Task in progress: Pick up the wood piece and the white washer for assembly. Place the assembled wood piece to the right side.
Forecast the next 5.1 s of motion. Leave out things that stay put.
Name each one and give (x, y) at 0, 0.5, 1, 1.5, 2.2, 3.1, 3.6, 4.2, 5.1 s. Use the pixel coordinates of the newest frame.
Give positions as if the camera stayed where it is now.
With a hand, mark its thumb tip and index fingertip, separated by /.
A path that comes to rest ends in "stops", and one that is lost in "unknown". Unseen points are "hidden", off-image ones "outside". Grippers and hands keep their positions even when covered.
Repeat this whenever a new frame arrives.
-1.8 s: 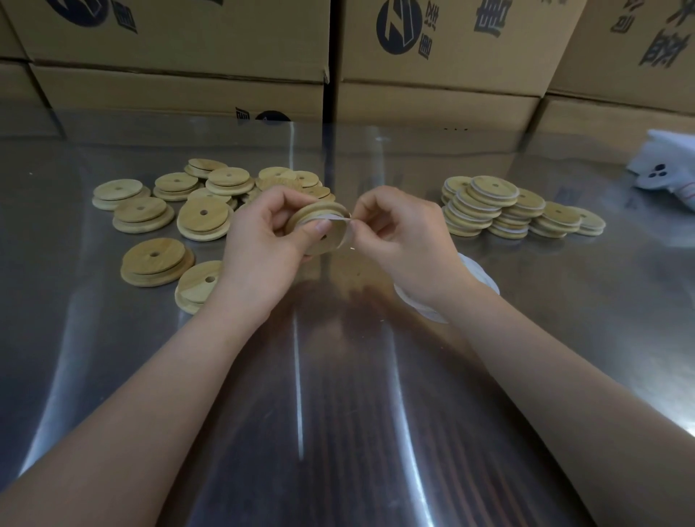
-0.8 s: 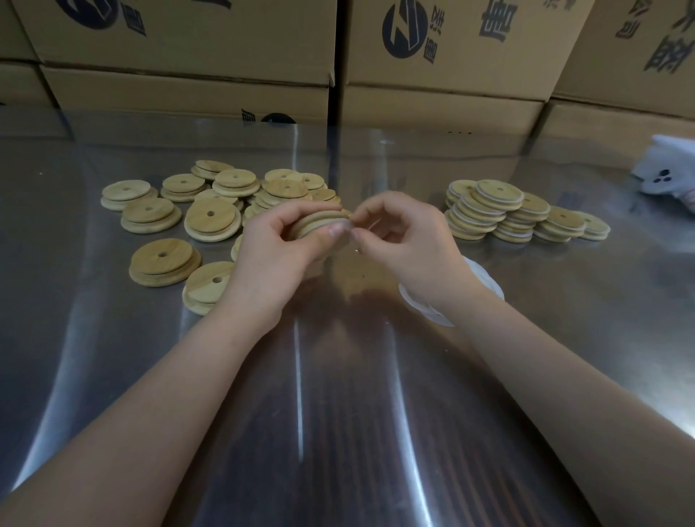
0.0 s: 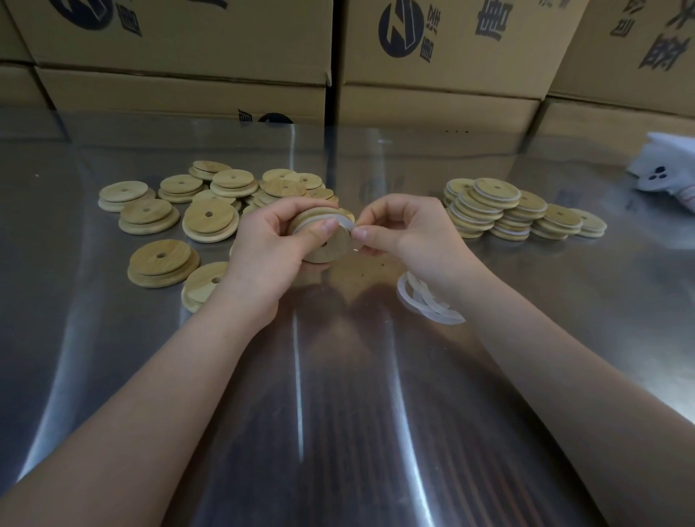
round wooden lid with hole: (323, 234) (324, 235) (323, 239) (321, 239) (322, 240) (325, 246) (365, 216) (421, 221) (417, 225)
white silicone washer ring: (331, 229) (328, 232) (328, 237) (323, 239) (324, 240) (325, 246) (365, 218) (421, 224) (415, 227)
left hand: (333, 220)/(338, 203) (335, 222)/(340, 206) (327, 218)/(334, 211) (317, 208)/(326, 208) (323, 210)/(330, 213) (320, 214)/(338, 219) (320, 206)/(327, 208) (317, 230)/(331, 229) (319, 238)/(337, 238)
right hand: (351, 233)/(358, 233) (354, 233)/(358, 232) (350, 230)/(354, 232) (349, 237)/(353, 245) (351, 238)/(353, 241) (341, 236)/(345, 231) (382, 205)/(390, 188) (411, 226)/(423, 212) (416, 231)/(399, 232)

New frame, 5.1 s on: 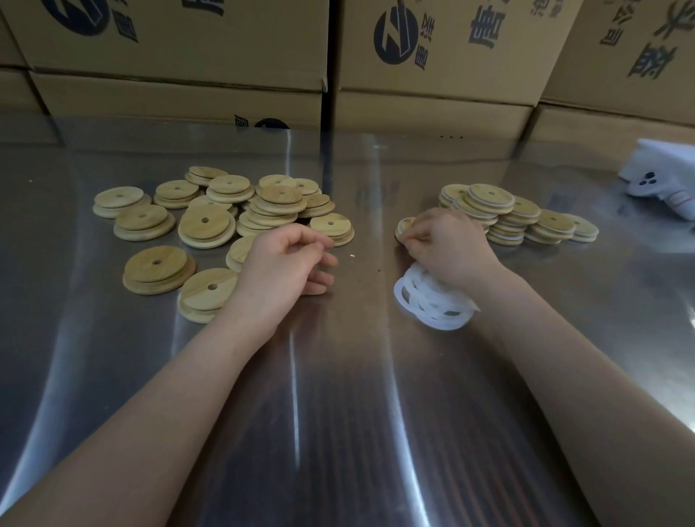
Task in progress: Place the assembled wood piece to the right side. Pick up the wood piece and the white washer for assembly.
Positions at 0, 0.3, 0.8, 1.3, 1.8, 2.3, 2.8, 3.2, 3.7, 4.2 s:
round wooden lid with hole: (413, 230) (414, 227) (424, 219) stops
white silicone washer ring: (410, 233) (412, 229) (422, 222) (422, 222) (422, 222) (422, 222) hidden hidden hidden hidden
round wooden lid with hole: (243, 253) (243, 253) (254, 252) (263, 251) (265, 253) (265, 253) (272, 232) (290, 235) (294, 230) (303, 235)
white silicone washer ring: hidden hidden hidden hidden hidden (425, 285) (420, 271) (416, 277) (404, 266) (365, 251)
left hand: (316, 244)/(334, 244) (316, 247)/(334, 246) (300, 235)/(319, 235) (272, 250)/(249, 223) (286, 257)/(254, 227) (287, 257)/(254, 219) (300, 237)/(274, 196) (302, 232)/(287, 200) (312, 244)/(298, 211) (302, 224)/(303, 205)
right hand: (412, 237)/(395, 238) (414, 238)/(407, 247) (405, 237)/(403, 226) (433, 235)/(406, 236) (430, 266)/(404, 275) (425, 268)/(404, 268) (423, 243)/(396, 238) (418, 256)/(390, 252) (400, 244)/(391, 246) (371, 235)/(369, 234)

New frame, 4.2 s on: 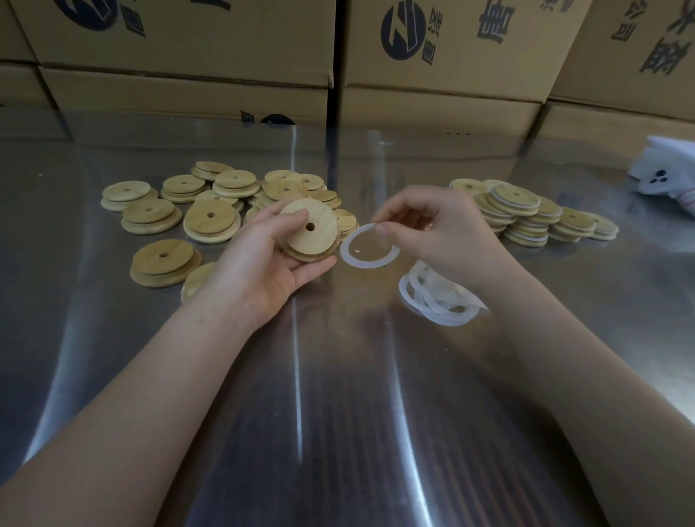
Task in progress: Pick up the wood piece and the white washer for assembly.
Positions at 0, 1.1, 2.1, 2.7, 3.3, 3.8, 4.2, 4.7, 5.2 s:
round wooden lid with hole: (308, 229) (347, 243) (345, 235) (325, 233) (324, 228) (330, 233) (326, 229) (329, 234) (331, 235)
white silicone washer ring: (370, 246) (349, 243) (346, 237) (325, 236) (332, 239) (337, 241) (332, 236) (334, 238) (337, 239)
left hand: (307, 218)/(308, 199) (346, 242)/(355, 207) (336, 234)/(352, 197) (332, 228)/(334, 185) (344, 235)/(347, 207) (342, 245)/(342, 220) (345, 234)/(347, 212) (337, 244)/(342, 225) (332, 249)/(343, 225)
right hand: (376, 230)/(374, 229) (362, 216)/(360, 216) (365, 214)/(363, 214) (347, 230)/(356, 235) (355, 233)/(357, 233) (357, 235)/(361, 235) (351, 239)/(358, 236) (360, 237)/(364, 238) (366, 236)/(365, 235)

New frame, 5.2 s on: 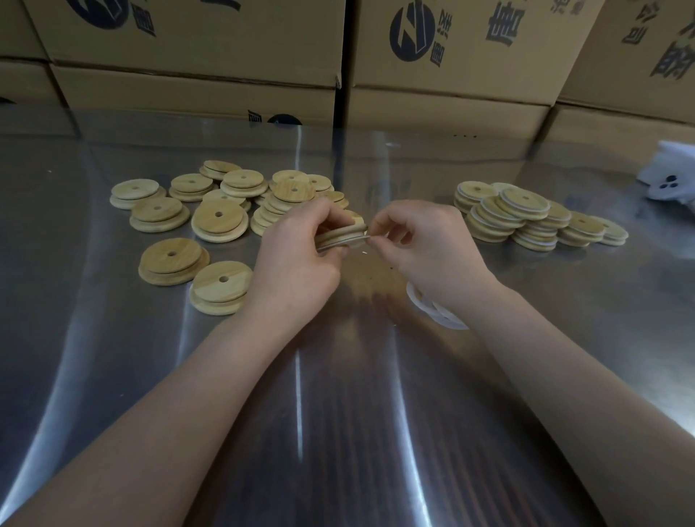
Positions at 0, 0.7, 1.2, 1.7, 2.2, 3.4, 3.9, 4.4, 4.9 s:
left hand: (341, 250)/(353, 226) (355, 237)/(358, 219) (343, 246)/(351, 225) (355, 239)/(356, 216) (349, 231)/(352, 214) (350, 238)/(355, 219) (346, 233)/(355, 214) (348, 232)/(355, 208) (347, 231)/(354, 207)

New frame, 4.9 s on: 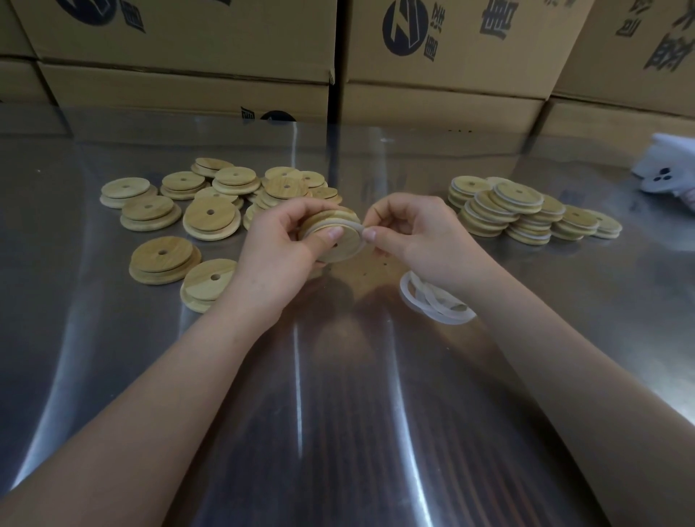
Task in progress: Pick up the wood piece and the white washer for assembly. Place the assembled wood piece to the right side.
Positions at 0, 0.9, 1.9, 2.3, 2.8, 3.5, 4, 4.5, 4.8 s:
round wooden lid with hole: (332, 235) (336, 242) (344, 228) (404, 199) (430, 209) stops
white silicone washer ring: (336, 236) (337, 241) (344, 230) (404, 203) (429, 214) stops
round wooden lid with hole: (211, 285) (211, 285) (211, 285) (211, 285) (211, 285) (250, 273) (276, 265) (303, 237) (301, 225)
left hand: (339, 227)/(346, 203) (330, 215)/(342, 210) (315, 210)/(339, 206) (322, 224)/(340, 222) (289, 243)/(284, 228) (280, 279)/(274, 249) (307, 264)/(297, 229) (322, 198)/(317, 202) (296, 183)/(310, 203)
right hand: (364, 232)/(366, 236) (363, 229)/(364, 228) (363, 219)/(361, 218) (424, 196)/(423, 189) (443, 206)/(444, 201) (446, 223)/(443, 201) (443, 229)/(425, 237) (438, 249)/(414, 255) (427, 257)/(410, 262)

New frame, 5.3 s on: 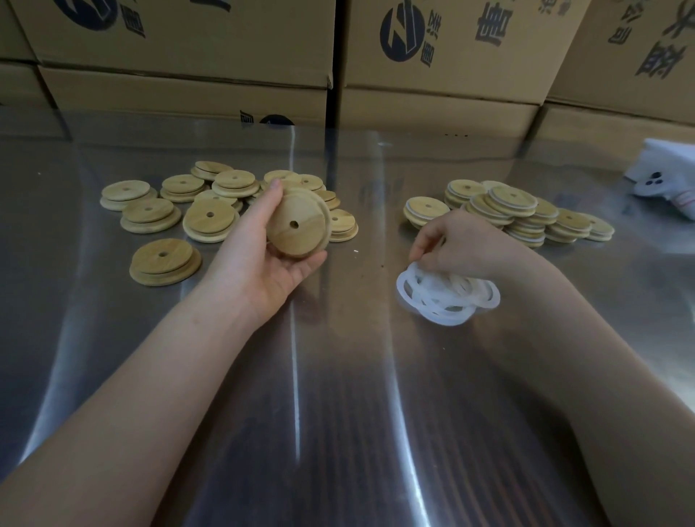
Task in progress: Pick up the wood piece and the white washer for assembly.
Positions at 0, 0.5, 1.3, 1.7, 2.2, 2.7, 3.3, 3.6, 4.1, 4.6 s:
round wooden lid with hole: (298, 224) (307, 237) (330, 242) (345, 244) (347, 244) (350, 245) (340, 234) (339, 236) (339, 225) (341, 224)
white silicone washer ring: (431, 279) (425, 269) (361, 248) (352, 251) (351, 247) (352, 248) (351, 246) (346, 240) (345, 245) (346, 246)
left hand: (284, 180)/(298, 199) (292, 199)/(318, 212) (327, 201)/(346, 216) (361, 253)/(359, 206) (352, 244)/(357, 201) (352, 247)/(356, 202) (350, 243)/(367, 197) (347, 233)/(353, 210) (346, 228)/(346, 223) (338, 229)/(336, 229)
right hand: (419, 262)/(410, 266) (415, 246)/(411, 250) (376, 226)/(375, 226) (363, 225)/(365, 227) (364, 221)/(367, 223) (366, 220)/(368, 221) (371, 224)/(371, 227) (372, 223)/(371, 227) (370, 223)/(370, 225) (363, 219)/(365, 221)

